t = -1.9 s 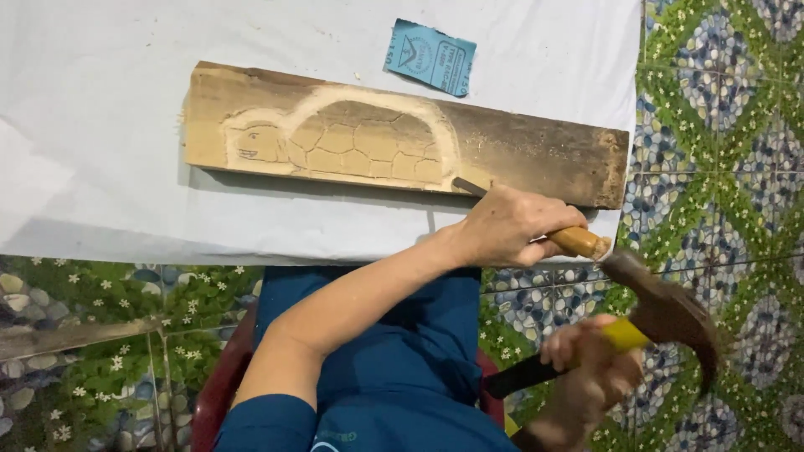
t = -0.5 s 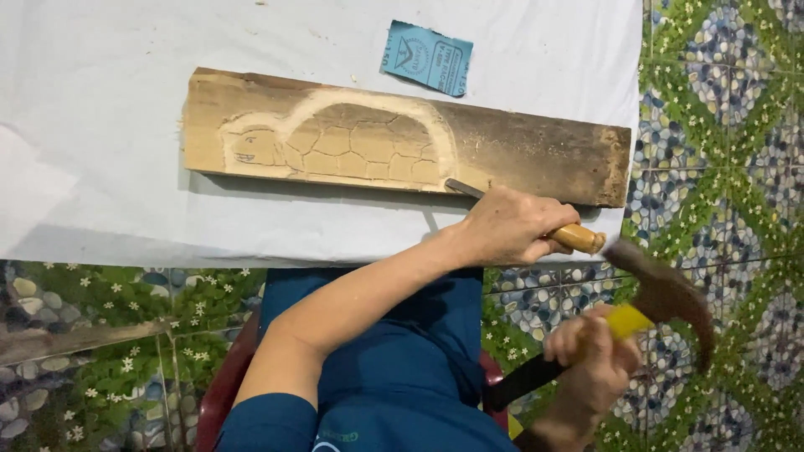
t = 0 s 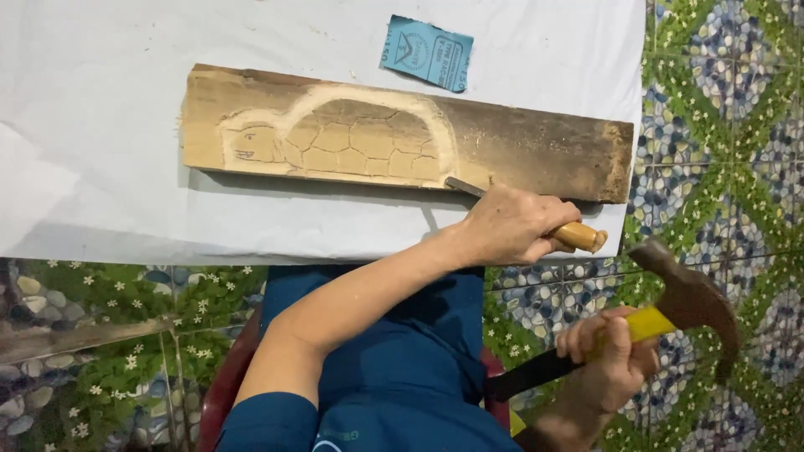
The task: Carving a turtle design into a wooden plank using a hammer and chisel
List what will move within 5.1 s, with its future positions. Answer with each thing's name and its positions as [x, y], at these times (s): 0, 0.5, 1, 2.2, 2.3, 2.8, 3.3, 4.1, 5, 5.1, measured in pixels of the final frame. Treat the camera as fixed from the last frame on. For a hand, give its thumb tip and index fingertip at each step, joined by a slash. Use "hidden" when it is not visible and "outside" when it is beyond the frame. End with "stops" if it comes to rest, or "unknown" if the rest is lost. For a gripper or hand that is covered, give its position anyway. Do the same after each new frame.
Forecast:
wooden-handled chisel: [526, 212] [520, 206] [521, 209] [519, 205] [519, 207] [475, 148] [422, 134] [420, 150] [402, 151] [405, 149]
claw hammer with yellow and black handle: [636, 328] [612, 314] [624, 313] [622, 305] [613, 308] [615, 307] [601, 302] [592, 293] [497, 189] [490, 174]
left hand: [557, 238]/[566, 221] [563, 233]/[558, 222] [564, 236]/[560, 220] [559, 232]/[556, 219] [561, 232]/[555, 217] [497, 161]/[513, 134] [450, 138]/[447, 91] [447, 154]/[434, 118] [427, 148]/[421, 133] [430, 150]/[420, 136]
right hand: [615, 316]/[597, 324] [593, 310]/[581, 314] [602, 308]/[591, 311] [601, 300]/[590, 304] [598, 302]/[588, 306] [594, 302]/[586, 304] [580, 298]/[572, 298] [575, 287]/[563, 285] [453, 208]/[450, 162] [460, 198]/[460, 159]

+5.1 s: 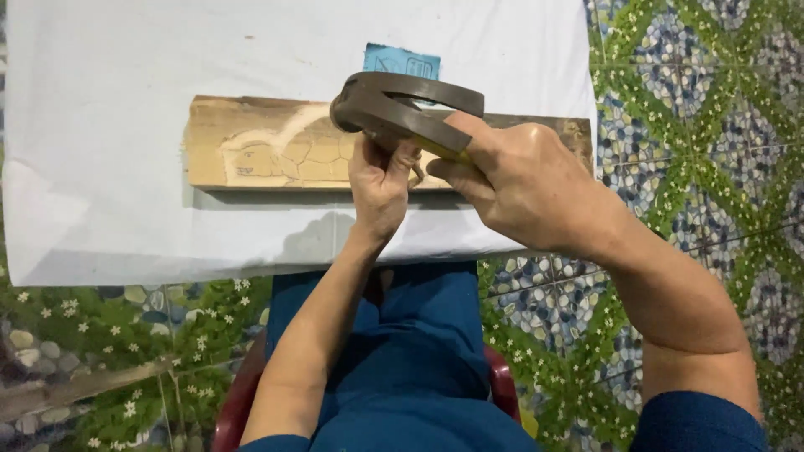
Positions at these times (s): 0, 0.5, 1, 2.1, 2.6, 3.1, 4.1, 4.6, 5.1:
wooden-handled chisel: [387, 147] [366, 136] [370, 144] [361, 154] [368, 158] [364, 159] [396, 235] [390, 234] [395, 241]
claw hammer with yellow and black handle: [462, 151] [437, 130] [435, 129] [429, 149] [439, 150] [421, 147] [536, 158] [537, 176] [541, 189]
left hand: [409, 145]/[399, 134] [378, 119]/[371, 119] [377, 131]/[371, 127] [378, 150]/[363, 139] [390, 158]/[370, 135] [387, 154]/[366, 139] [425, 236]/[431, 174] [415, 233]/[423, 178] [427, 242]/[422, 199]
right hand: [439, 175]/[435, 142] [417, 154]/[417, 120] [414, 147]/[412, 110] [403, 170]/[391, 125] [401, 168]/[385, 120] [404, 168]/[404, 141] [514, 170]/[509, 148] [518, 182]/[515, 168] [522, 193]/[518, 195]

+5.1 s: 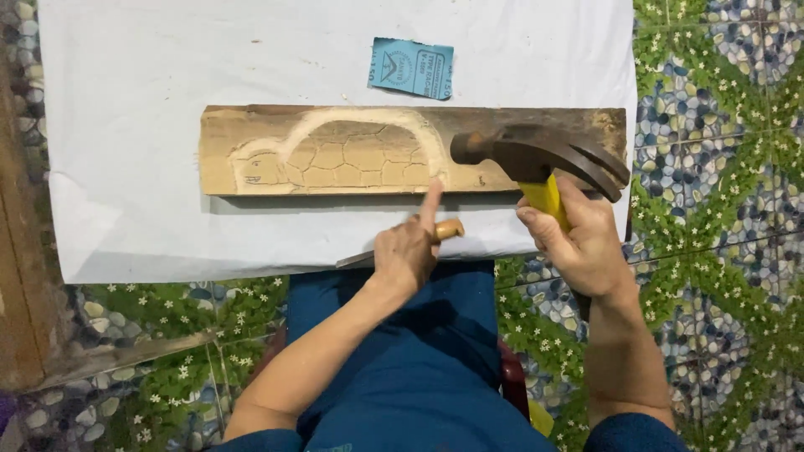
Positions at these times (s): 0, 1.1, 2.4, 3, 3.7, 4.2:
wooden-handled chisel: [402, 245] [367, 188] [367, 196] hidden hidden hidden
claw hammer with yellow and black handle: [545, 203] [543, 216] [427, 207] [418, 215] [427, 200] [433, 197]
left hand: [435, 245]/[430, 203] [390, 165]/[384, 196] [400, 179]/[397, 187] [352, 170]/[360, 176] [373, 164]/[372, 175] [404, 161]/[404, 159]
right hand: [524, 208]/[521, 208] [525, 223]/[516, 223] [403, 231]/[384, 195] [392, 227]/[385, 210] [406, 220]/[408, 205] [432, 226]/[409, 185]

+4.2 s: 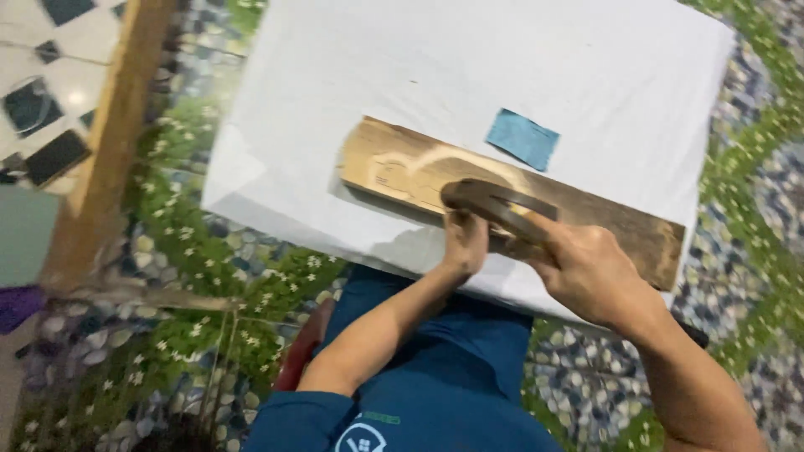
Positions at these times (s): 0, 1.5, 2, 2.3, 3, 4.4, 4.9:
claw hammer with yellow and black handle: [534, 235] [518, 224] [517, 233] [515, 233] [515, 236] [518, 227] [523, 229]
left hand: [492, 204]/[493, 202] [493, 233]/[482, 195] [477, 261]/[461, 196] [497, 254]/[478, 199] [469, 213]/[469, 197] [471, 203]/[473, 212] [477, 193]/[478, 203]
right hand: [524, 258]/[517, 219] [491, 223]/[490, 215] [492, 237]/[497, 230] [493, 235]/[496, 229] [496, 241]/[497, 231] [500, 238]/[502, 224] [500, 233]/[504, 224]

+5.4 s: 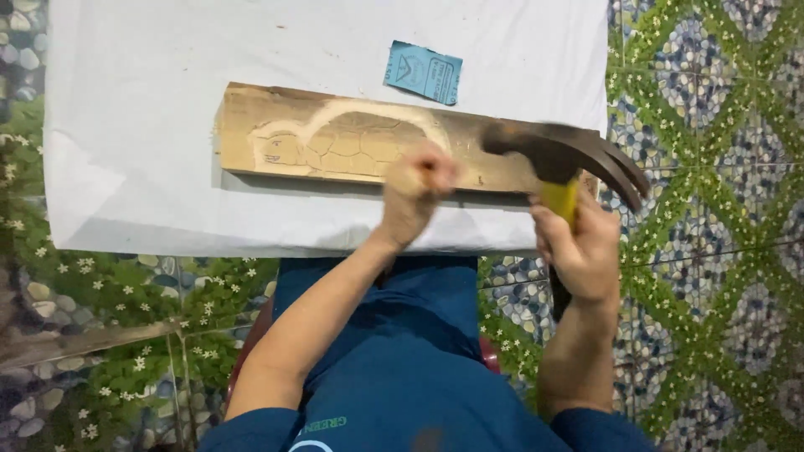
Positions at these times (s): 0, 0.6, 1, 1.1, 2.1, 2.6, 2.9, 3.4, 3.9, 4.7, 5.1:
wooden-handled chisel: [423, 180] [494, 216] [494, 219] [491, 219] [490, 211] [497, 213] [496, 213] [496, 214] [490, 212] [501, 229] [495, 212]
claw hammer with yellow and black handle: [560, 206] [590, 275] [587, 273] [584, 272] [584, 306] [595, 312] [591, 312] [586, 318] [578, 316] [582, 304] [581, 297]
left hand: [452, 174]/[454, 180] [533, 242]/[515, 234] [517, 231]/[518, 232] [520, 229]/[513, 234] [515, 229]/[517, 232] [516, 224]/[522, 232] [503, 223]/[519, 231] [497, 230]/[514, 235] [503, 229]/[514, 235] [524, 246]/[530, 248] [505, 228]/[526, 233]
right hand: [536, 212]/[533, 212] [575, 273]/[568, 271] [570, 272]/[563, 271] [568, 271]/[562, 271] [566, 304]/[558, 304] [577, 305]/[567, 308] [571, 307]/[563, 306] [568, 311]/[564, 308] [559, 314]/[555, 312] [566, 302]/[558, 299] [565, 294]/[555, 292]

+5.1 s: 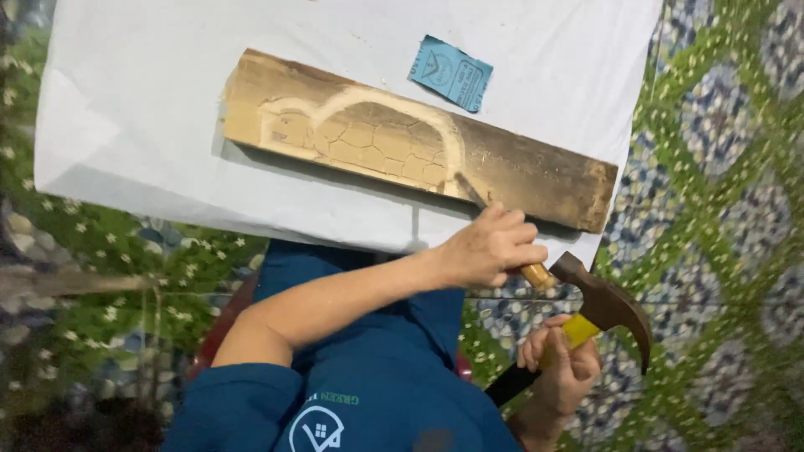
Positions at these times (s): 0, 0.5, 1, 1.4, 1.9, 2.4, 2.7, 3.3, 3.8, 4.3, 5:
wooden-handled chisel: [502, 231] [440, 222] [409, 232] [407, 228] [407, 236] [411, 242] [418, 233] [400, 222] [406, 219] [405, 236] [430, 252]
claw hammer with yellow and black handle: [574, 334] [583, 316] [574, 305] [568, 295] [562, 268] [558, 259] [558, 259] [551, 265] [546, 271] [544, 281] [559, 284]
left hand: [510, 249]/[531, 259] [483, 215]/[483, 179] [428, 234]/[459, 193] [440, 229]/[446, 180] [428, 242]/[455, 209] [422, 242]/[450, 193] [428, 232]/[457, 181] [420, 226]/[444, 182] [428, 222]/[443, 185] [422, 236]/[455, 195] [440, 254]/[447, 258]
right hand: [558, 328]/[548, 324] [566, 306]/[557, 307] [557, 301]/[547, 300] [555, 292]/[543, 289] [549, 266]/[540, 265] [544, 257]/[536, 258] [544, 259]/[537, 258] [537, 265]/[531, 265] [532, 273]/[524, 270] [532, 282]/[523, 280] [542, 283]/[532, 279]

